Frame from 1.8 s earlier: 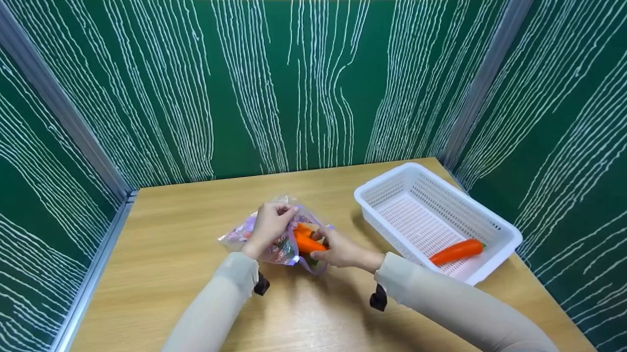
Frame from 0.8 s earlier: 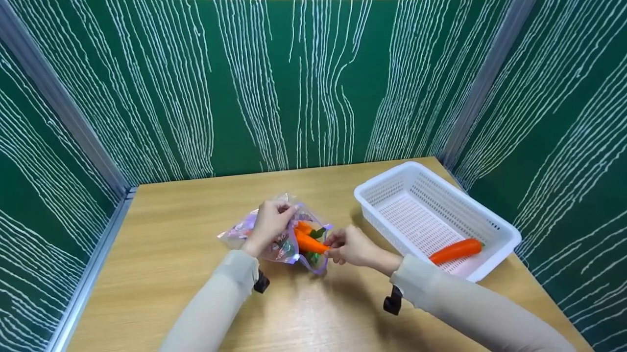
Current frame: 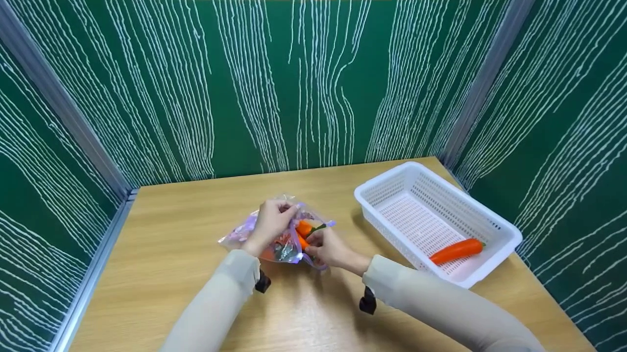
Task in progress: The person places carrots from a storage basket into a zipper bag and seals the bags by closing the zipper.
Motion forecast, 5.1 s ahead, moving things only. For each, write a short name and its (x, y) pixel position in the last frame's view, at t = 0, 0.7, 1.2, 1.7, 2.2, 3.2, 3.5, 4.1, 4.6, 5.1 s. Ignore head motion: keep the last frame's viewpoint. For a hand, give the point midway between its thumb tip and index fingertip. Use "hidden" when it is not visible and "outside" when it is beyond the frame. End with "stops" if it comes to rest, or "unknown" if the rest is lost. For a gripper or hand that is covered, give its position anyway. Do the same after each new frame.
right hand: (318, 247) (317, 247) (324, 238) (337, 222) (353, 211) (388, 208) (397, 208) (420, 219) (433, 235) (447, 252)

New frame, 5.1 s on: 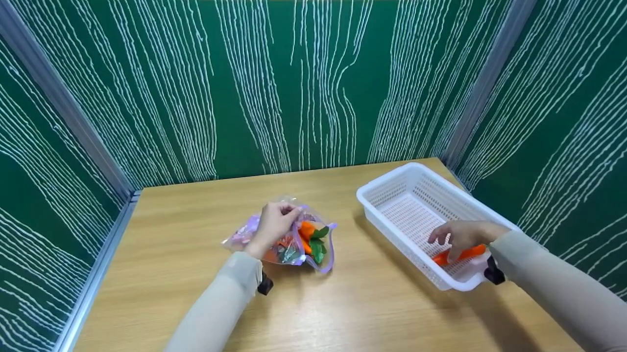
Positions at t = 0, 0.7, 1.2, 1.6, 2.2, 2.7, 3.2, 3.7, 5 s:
long orange carrot: (460, 254) (461, 259) (458, 256) (455, 247) (448, 236) (439, 227) (432, 221) (424, 215) (388, 224)
right hand: (450, 252) (459, 261) (454, 258) (451, 245) (444, 230) (439, 220) (431, 211) (423, 201) (384, 213)

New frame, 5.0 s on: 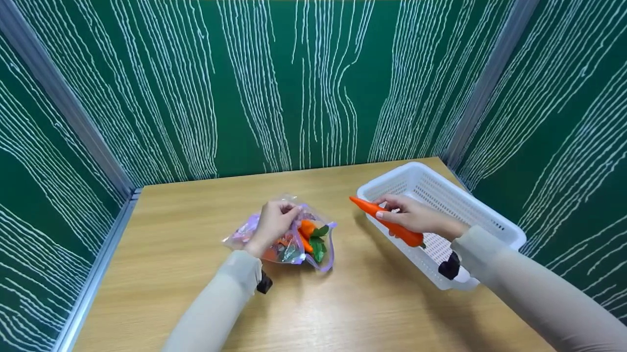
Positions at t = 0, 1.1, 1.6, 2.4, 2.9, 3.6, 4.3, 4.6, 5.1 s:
long orange carrot: (391, 222) (358, 242) (342, 250) (325, 243) (316, 244) (310, 247) (304, 244) stops
right hand: (386, 212) (368, 239) (353, 249) (341, 242) (334, 248) (331, 249) (321, 247) stops

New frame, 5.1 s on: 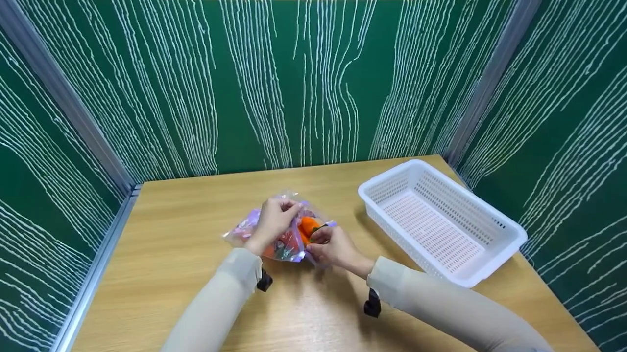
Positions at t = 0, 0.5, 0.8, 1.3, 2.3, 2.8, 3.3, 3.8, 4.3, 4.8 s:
clear zipper bag with purple seal: (282, 237) (282, 237) (283, 237) (283, 238) (283, 238) (287, 234) (290, 228) (291, 227) (292, 228) (296, 225)
left hand: (315, 205) (314, 205) (315, 205) (316, 207) (314, 210) (314, 211) (318, 229) (322, 252) (321, 257) (316, 250)
right hand: (321, 242) (334, 228) (343, 218) (341, 222) (340, 218) (345, 207) (347, 203) (349, 202) stops

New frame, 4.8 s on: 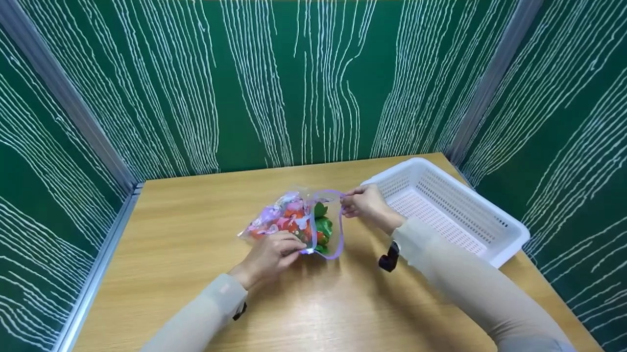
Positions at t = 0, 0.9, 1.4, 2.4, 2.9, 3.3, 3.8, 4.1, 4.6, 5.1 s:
clear zipper bag with purple seal: (296, 224) (306, 202) (301, 199) (313, 207) stops
left hand: (316, 248) (284, 207) (271, 185) (274, 176) stops
right hand: (353, 199) (367, 181) (367, 174) (373, 166) (352, 160) (334, 163) (307, 167) (296, 168) (284, 167) (278, 172)

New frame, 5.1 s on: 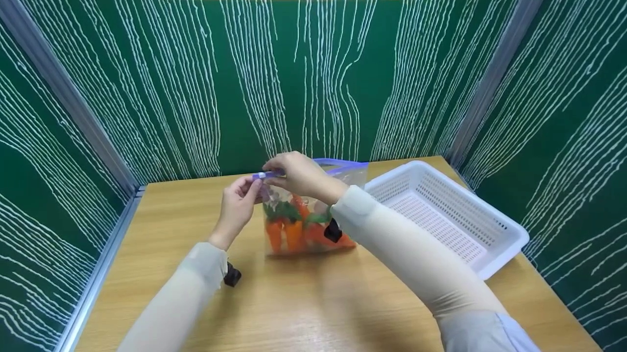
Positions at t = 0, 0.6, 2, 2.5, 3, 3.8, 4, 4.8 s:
clear zipper bag with purple seal: (312, 211) (311, 212) (308, 213) (306, 212) (304, 212) (300, 212) stops
left hand: (275, 180) (274, 181) (268, 183) (265, 182) (263, 182) (257, 182) stops
right hand: (277, 175) (275, 176) (298, 175) (311, 171) (325, 168) (342, 164) (346, 164) (362, 163)

